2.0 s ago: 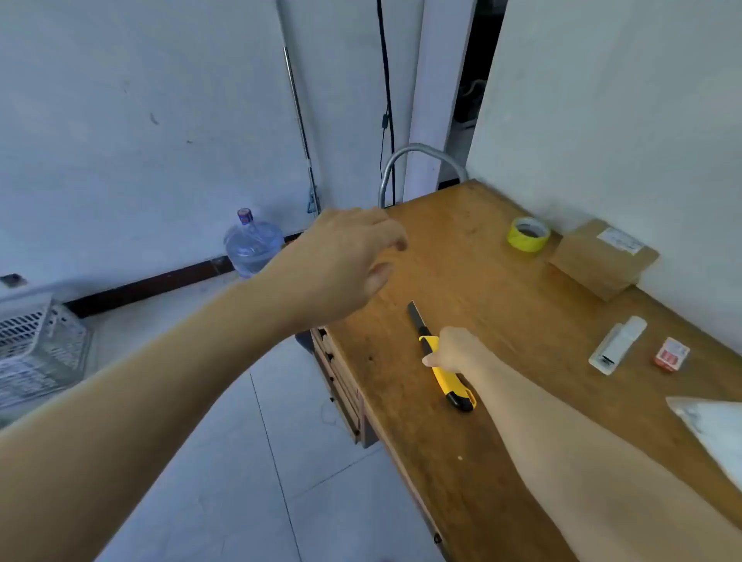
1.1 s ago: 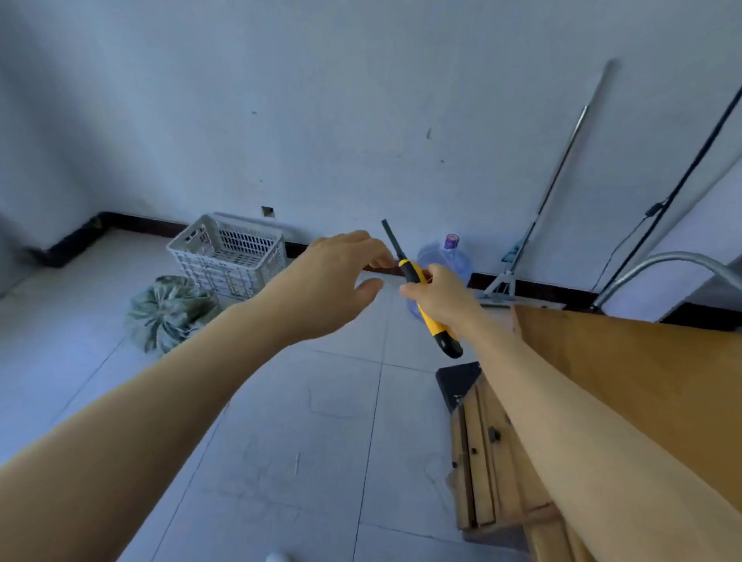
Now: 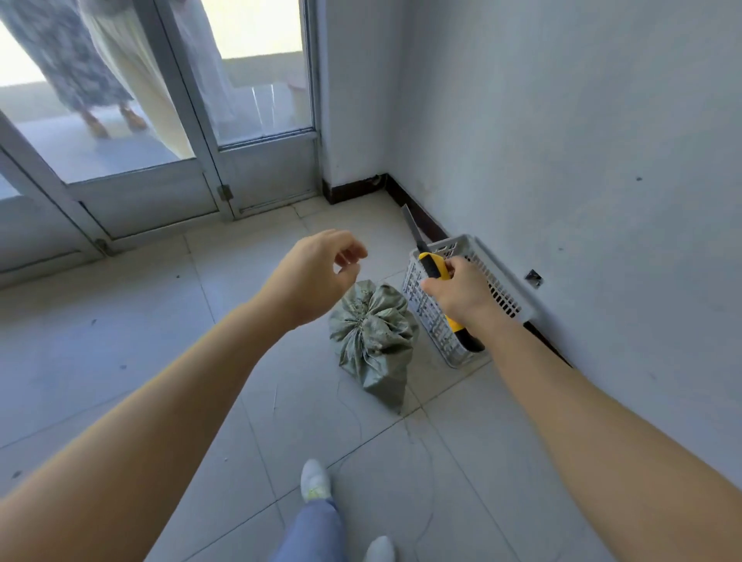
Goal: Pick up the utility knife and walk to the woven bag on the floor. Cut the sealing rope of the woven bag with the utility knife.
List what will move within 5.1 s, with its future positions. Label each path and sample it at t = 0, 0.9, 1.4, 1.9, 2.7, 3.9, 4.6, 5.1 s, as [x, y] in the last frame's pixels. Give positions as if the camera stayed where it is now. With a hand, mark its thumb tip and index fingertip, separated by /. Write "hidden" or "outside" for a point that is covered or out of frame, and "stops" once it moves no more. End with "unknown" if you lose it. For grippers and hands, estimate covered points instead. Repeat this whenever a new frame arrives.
yellow and black utility knife: [441, 284] [388, 302] [398, 325] [395, 312] [391, 319] [398, 327] [391, 334] [393, 333]
green woven bag: [374, 340] [374, 340] [376, 341] [380, 342] [378, 356] [379, 364] stops
left hand: [355, 259]/[365, 252] [356, 312]/[360, 310] [356, 326]/[362, 323] [373, 321]/[373, 318] [379, 323]/[376, 327] [385, 335]/[382, 329] [378, 326]/[380, 319] [381, 325]/[375, 316]
right hand: [420, 279]/[432, 274] [381, 302]/[386, 300] [400, 330]/[399, 320] [390, 316]/[395, 315] [379, 328]/[386, 316] [389, 329]/[393, 329] [381, 341]/[380, 332] [385, 337]/[382, 327]

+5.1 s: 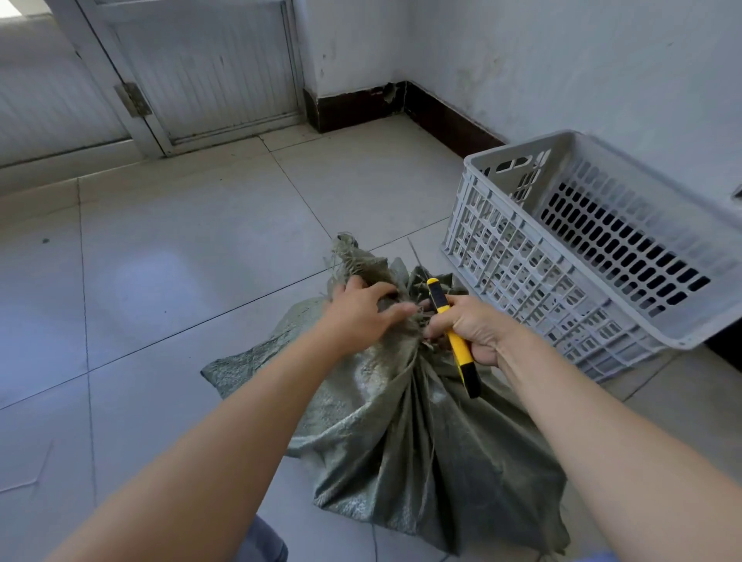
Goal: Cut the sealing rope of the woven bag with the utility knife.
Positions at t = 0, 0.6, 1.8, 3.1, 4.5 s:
yellow and black utility knife: [450, 327] [471, 331] [514, 308] [444, 320] [465, 327]
green woven bag: [400, 411] [412, 423] [309, 348] [390, 380] [385, 349]
left hand: [414, 304]/[396, 286] [421, 352]/[453, 324] [346, 290]/[381, 268] [389, 354]/[405, 326] [412, 347]/[397, 314]
right hand: [427, 338]/[418, 313] [419, 308]/[433, 325] [495, 311]/[490, 302] [405, 324]/[421, 315] [432, 312]/[444, 315]

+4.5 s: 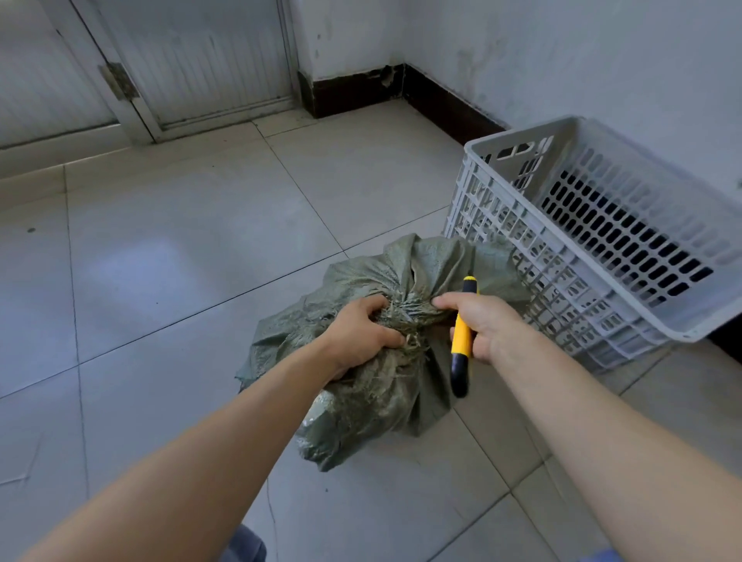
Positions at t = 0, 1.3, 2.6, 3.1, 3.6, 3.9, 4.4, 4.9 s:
yellow and black utility knife: [465, 320] [492, 329] [488, 316] [488, 313] [484, 313] [483, 306] [463, 268] [513, 368]
green woven bag: [383, 342] [384, 337] [385, 334] [381, 338] [377, 336] [375, 339] [403, 376] [388, 361]
left hand: [410, 341]/[394, 306] [410, 305]/[400, 269] [413, 291]/[386, 285] [407, 286]/[397, 295] [380, 286]/[359, 289] [397, 284]/[395, 291] [434, 346]/[427, 349] [388, 308]/[378, 289]
right hand: [431, 304]/[444, 308] [459, 324]/[503, 336] [446, 303]/[481, 313] [454, 299]/[482, 303] [445, 302]/[476, 307] [449, 294]/[475, 298] [431, 253]/[463, 264] [497, 349]/[505, 348]

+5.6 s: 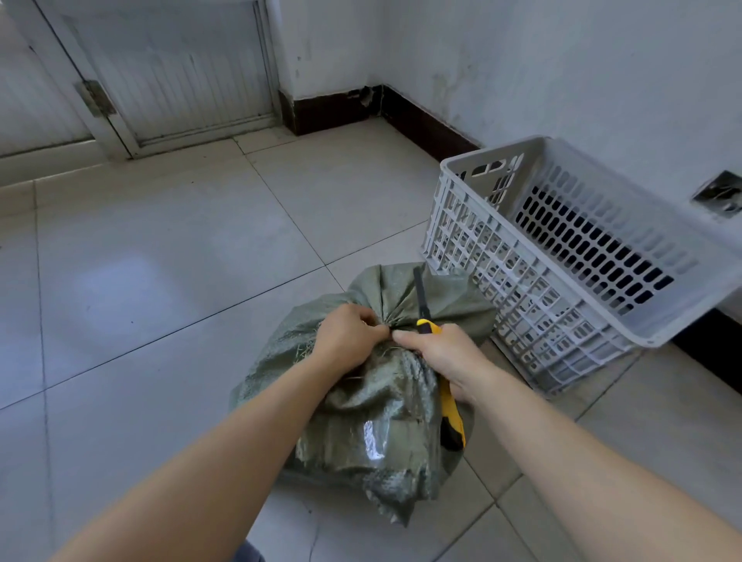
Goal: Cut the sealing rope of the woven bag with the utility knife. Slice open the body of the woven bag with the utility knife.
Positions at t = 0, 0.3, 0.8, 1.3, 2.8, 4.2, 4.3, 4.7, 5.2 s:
yellow and black utility knife: [438, 359] [450, 353] [492, 279] [415, 317] [459, 271] [535, 268] [532, 267] [415, 286] [429, 288]
green woven bag: [371, 388] [378, 384] [367, 375] [358, 373] [357, 375] [374, 380] [377, 381] [349, 398] [349, 404]
left hand: [386, 327]/[377, 338] [383, 327]/[367, 340] [302, 272]/[309, 289] [308, 259]/[326, 276] [339, 340]/[335, 309] [369, 318]/[353, 314] [363, 311]/[353, 309] [363, 305]/[363, 302] [368, 324]/[372, 315]
right hand: [380, 336]/[405, 343] [404, 358]/[422, 342] [452, 299]/[464, 290] [372, 333]/[383, 306] [409, 265]/[419, 249] [485, 255]/[490, 241] [485, 262]/[495, 250] [363, 297]/[368, 267] [382, 298]/[383, 279]

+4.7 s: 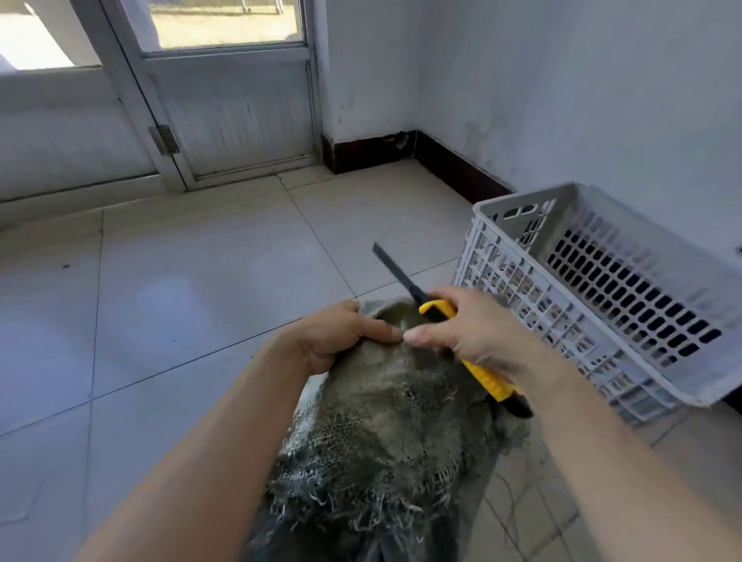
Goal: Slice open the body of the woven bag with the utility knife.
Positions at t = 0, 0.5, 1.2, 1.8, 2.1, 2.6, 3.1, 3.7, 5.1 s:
yellow and black utility knife: [452, 329] [464, 331] [483, 343] [503, 347] [504, 352] [477, 373] [463, 371] [500, 361] [451, 348]
green woven bag: [383, 435] [383, 441] [381, 418] [382, 419] [383, 418] [375, 414] [375, 419] [394, 423] [383, 436]
left hand: [400, 343]/[398, 339] [404, 362]/[407, 353] [381, 323]/[380, 328] [381, 316]/[383, 322] [385, 316]/[384, 323] [386, 305]/[390, 315] [388, 316]/[388, 325] [410, 338]/[408, 347] [377, 354]/[384, 352]
right hand: [401, 336]/[408, 308] [418, 338]/[420, 320] [431, 330]/[449, 347] [439, 336]/[478, 357] [436, 338]/[484, 366] [424, 331]/[451, 364] [424, 327]/[444, 361] [450, 300]/[464, 335] [402, 353]/[400, 324]

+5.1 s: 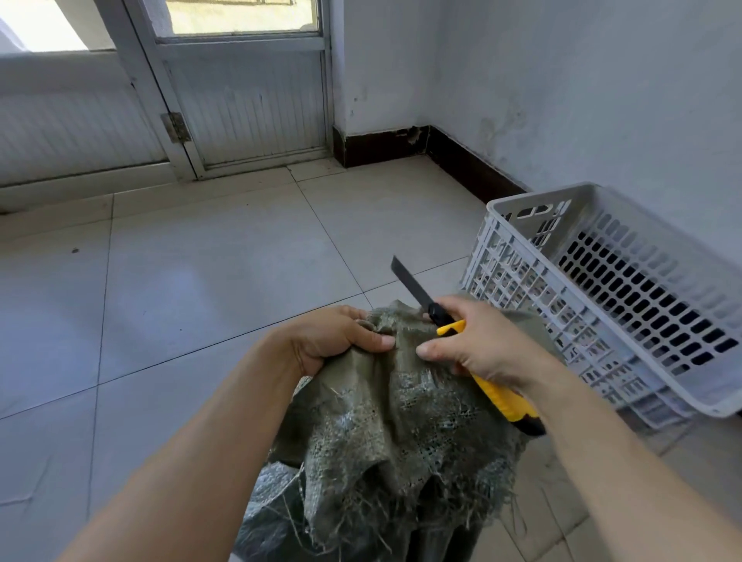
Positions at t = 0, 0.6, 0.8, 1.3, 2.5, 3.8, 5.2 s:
yellow and black utility knife: [466, 348] [484, 328] [481, 358] [490, 366] [473, 361] [492, 330] [459, 352]
green woven bag: [394, 435] [387, 431] [385, 419] [385, 421] [392, 416] [389, 433] [396, 443]
left hand: [390, 351]/[397, 349] [390, 341]/[387, 346] [372, 321]/[372, 324] [371, 320]/[375, 327] [381, 313]/[381, 319] [380, 367]/[386, 369] [373, 377]/[374, 369]
right hand: [416, 350]/[414, 321] [415, 311]/[442, 302] [421, 318]/[456, 348] [425, 336]/[465, 362] [407, 330]/[444, 362] [445, 337]/[430, 288] [407, 359]/[413, 331]

